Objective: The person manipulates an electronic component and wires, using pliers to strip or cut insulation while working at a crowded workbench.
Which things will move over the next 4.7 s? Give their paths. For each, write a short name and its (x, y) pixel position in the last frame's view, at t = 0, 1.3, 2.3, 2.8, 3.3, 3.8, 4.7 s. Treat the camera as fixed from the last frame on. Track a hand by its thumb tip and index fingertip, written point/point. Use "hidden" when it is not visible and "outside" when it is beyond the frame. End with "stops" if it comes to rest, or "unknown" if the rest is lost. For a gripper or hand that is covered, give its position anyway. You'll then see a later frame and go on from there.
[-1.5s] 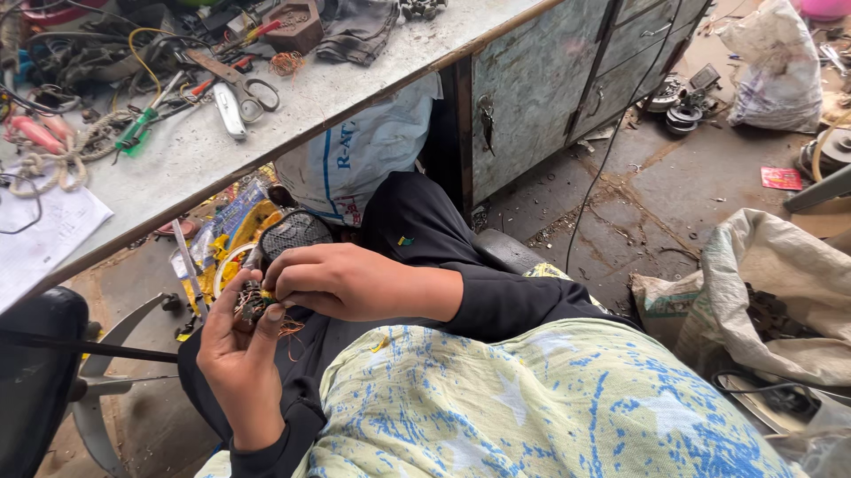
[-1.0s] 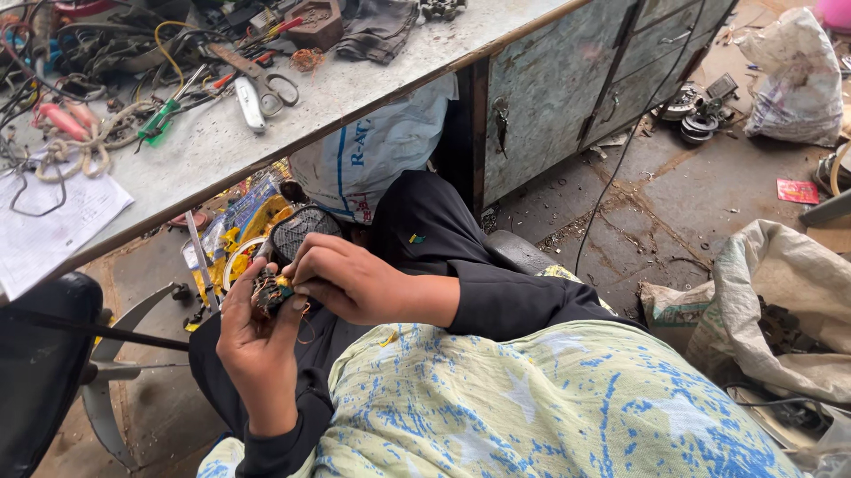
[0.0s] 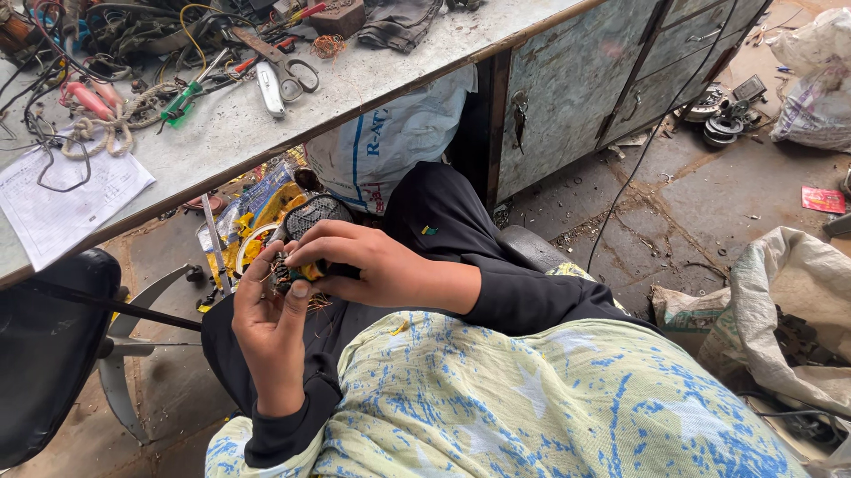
yellow-taped electronic component with copper wires: (293, 272) (281, 278) (264, 317) (275, 327) (279, 294) (271, 322) (271, 313)
left hand: (303, 283)/(275, 245) (313, 307)/(261, 255) (198, 305)/(231, 335) (289, 294)/(321, 261) (282, 287)/(308, 258) (268, 288)/(290, 265) (186, 317)/(249, 293)
right hand: (314, 293)/(288, 262) (302, 291)/(277, 265) (298, 332)/(269, 308) (313, 349)/(277, 337) (301, 308)/(278, 281) (308, 332)/(281, 332) (300, 333)/(280, 318)

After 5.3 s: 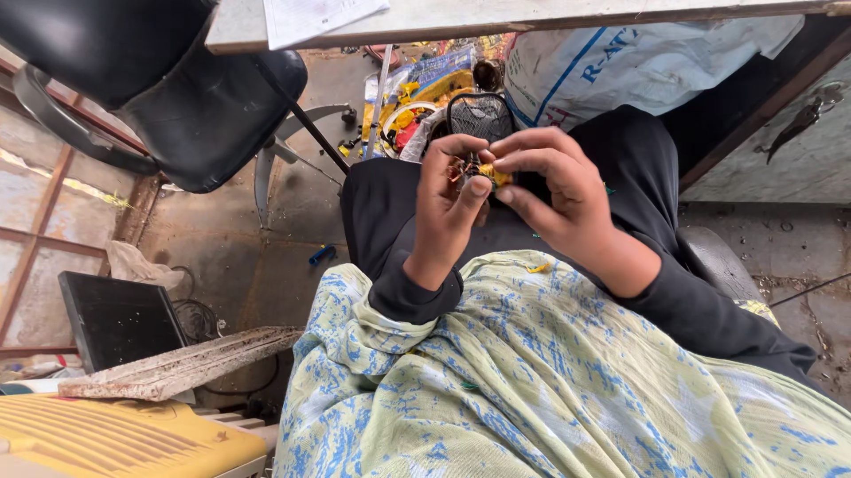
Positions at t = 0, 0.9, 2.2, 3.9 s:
yellow-taped electronic component with copper wires: (479, 174) (490, 177) (387, 153) (381, 171)
left hand: (480, 181)/(479, 146) (517, 200)/(493, 144) (352, 149)/(371, 128) (350, 164)/(366, 135)
right hand: (497, 192)/(503, 166) (515, 188)/(511, 162) (474, 152)/(463, 126) (616, 24)/(588, 30)

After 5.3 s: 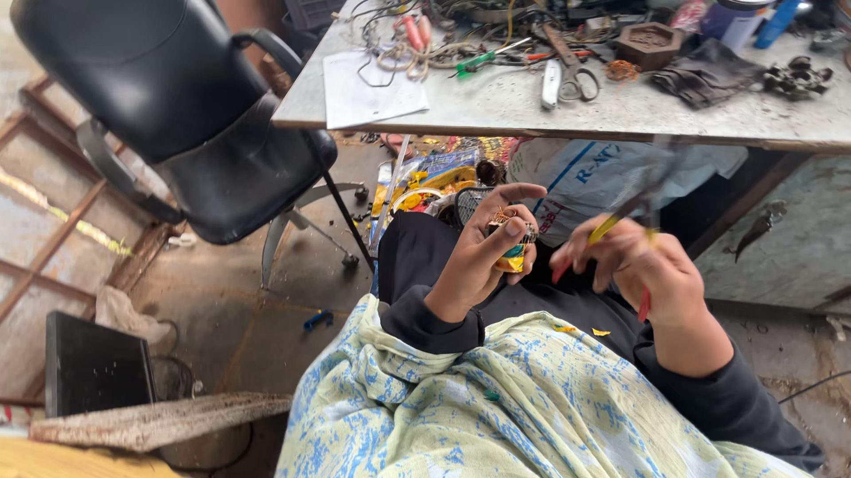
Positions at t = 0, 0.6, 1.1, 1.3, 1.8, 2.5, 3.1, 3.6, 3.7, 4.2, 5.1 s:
yellow-taped electronic component with copper wires: (512, 246) (516, 247) (473, 213) (453, 213) (426, 215) (446, 223) (433, 217) (438, 218) (442, 219) (445, 216) (440, 206)
pliers with yellow and red handles: (636, 215) (562, 250) (542, 233) (522, 246) (497, 252) (510, 249) (494, 253) (497, 264) (499, 269) (506, 246) (487, 243)
left hand: (518, 228)/(540, 196) (543, 253)/(546, 236) (460, 202)/(481, 186) (429, 198)/(450, 185) (438, 198)/(435, 192) (419, 205)/(451, 198) (446, 199)/(443, 198) (439, 197)/(446, 199) (435, 196)/(448, 196) (458, 194)/(455, 190) (421, 189)/(434, 177)
right hand: (630, 245)/(584, 266) (578, 307)/(545, 224) (552, 286)/(548, 222) (539, 283)/(538, 227) (528, 280)/(518, 233) (519, 300)/(504, 261) (521, 289)/(511, 234) (517, 305)/(506, 265) (513, 308)/(499, 271) (530, 288)/(525, 233) (507, 291)/(495, 251)

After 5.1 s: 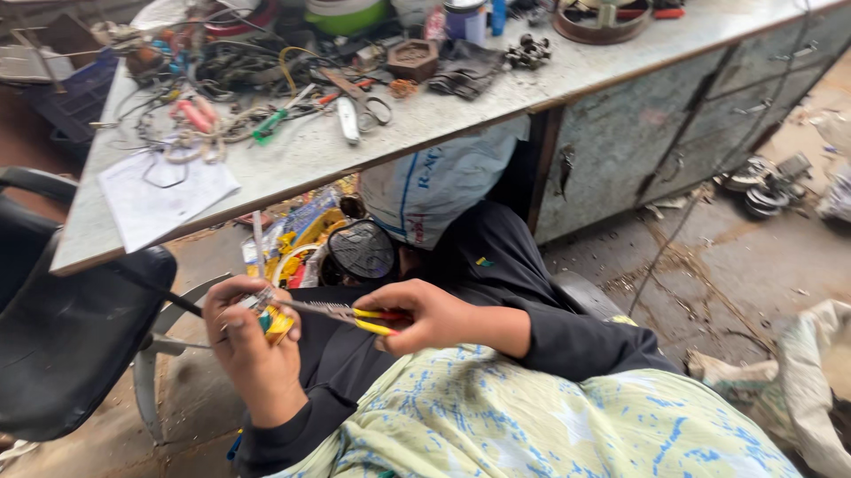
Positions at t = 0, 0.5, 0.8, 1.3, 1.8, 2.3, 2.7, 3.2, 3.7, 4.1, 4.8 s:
yellow-taped electronic component with copper wires: (266, 315) (254, 304) (277, 304) (277, 316) (281, 316) (304, 305) (283, 300) (279, 307) (286, 305) (284, 303) (277, 330)
pliers with yellow and red handles: (343, 313) (344, 340) (356, 348) (357, 352) (355, 356) (421, 278) (364, 330) (356, 310) (371, 317) (364, 311) (357, 331)
left hand: (229, 317)/(251, 287) (202, 312)/(227, 278) (234, 306)/(253, 273) (238, 327)/(267, 291) (258, 299)/(273, 291) (259, 298)/(290, 282) (237, 309)/(267, 282) (253, 312)/(266, 289) (249, 308)/(276, 283) (233, 308)/(274, 281) (238, 333)/(264, 308)
right hand: (383, 347)/(356, 315) (392, 373)/(342, 347) (400, 383)/(360, 378) (396, 392)/(363, 386) (395, 386)/(383, 387) (419, 315)/(411, 308) (395, 356)/(368, 319) (392, 332)/(364, 292) (394, 340)/(379, 316) (392, 338)/(373, 302) (384, 356)/(363, 315)

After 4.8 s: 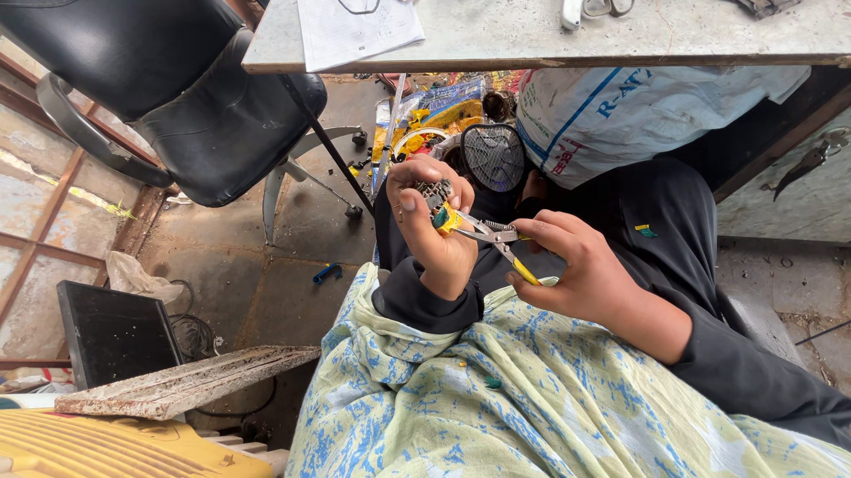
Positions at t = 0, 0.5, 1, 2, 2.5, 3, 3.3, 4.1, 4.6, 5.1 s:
yellow-taped electronic component with copper wires: (439, 206) (444, 196) (454, 201) (452, 202) (457, 193) (452, 199) (455, 204) (457, 207) (438, 185) (398, 177)
pliers with yellow and red handles: (499, 239) (501, 238) (513, 237) (506, 235) (508, 234) (504, 237) (505, 241) (506, 230) (500, 227) (542, 186)
left hand: (405, 192)/(432, 176) (403, 172)/(443, 167) (423, 180)/(451, 171) (415, 179)/(448, 170) (413, 162)/(461, 166) (401, 185)/(444, 170) (413, 195)/(449, 177) (414, 199)/(441, 173) (386, 158)/(444, 161) (346, 157)/(394, 144)
right hand: (515, 276)/(514, 227) (515, 273)/(518, 222) (528, 265)/(523, 223) (514, 270)/(511, 221) (514, 281)/(505, 236) (511, 283)/(504, 224) (512, 283)/(503, 234) (506, 268)/(511, 223) (499, 265)/(498, 242) (537, 223)/(537, 185)

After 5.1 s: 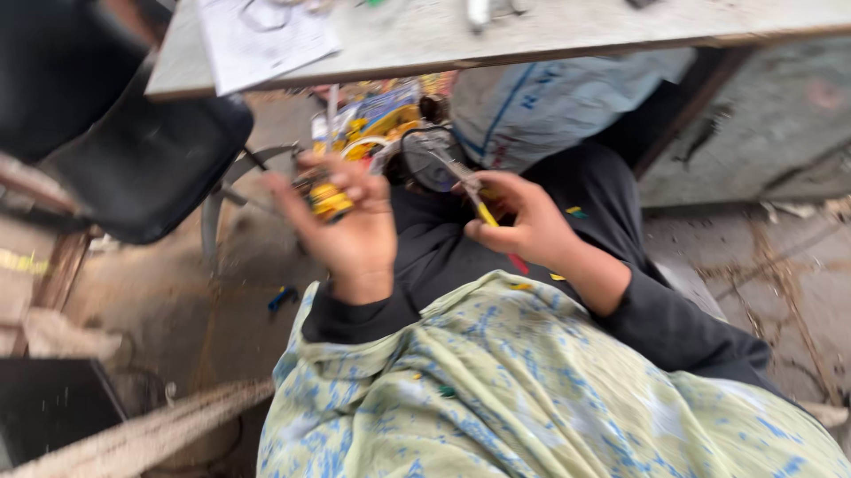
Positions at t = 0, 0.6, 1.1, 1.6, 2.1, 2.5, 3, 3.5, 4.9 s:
yellow-taped electronic component with copper wires: (323, 197) (358, 212) (368, 200) (433, 182) (447, 198) (459, 211) (445, 189) (457, 190) (458, 188)
pliers with yellow and red handles: (472, 190) (536, 19) (547, 21) stops
left hand: (264, 181)/(314, 163) (320, 200)/(359, 176) (379, 201)/(367, 177) (440, 202)/(418, 154) (463, 198)/(444, 169) (457, 217)/(459, 183) (461, 192)/(451, 164) (467, 190)/(463, 167) (451, 203)/(451, 169)
right hand: (473, 226)/(469, 189) (537, 52)/(556, 1) (438, 197)/(428, 175) (459, 204)/(457, 178) (479, 204)/(482, 196) (500, 178)/(498, 167) (472, 220)/(470, 201) (473, 208)/(480, 196) (469, 203)/(468, 161)

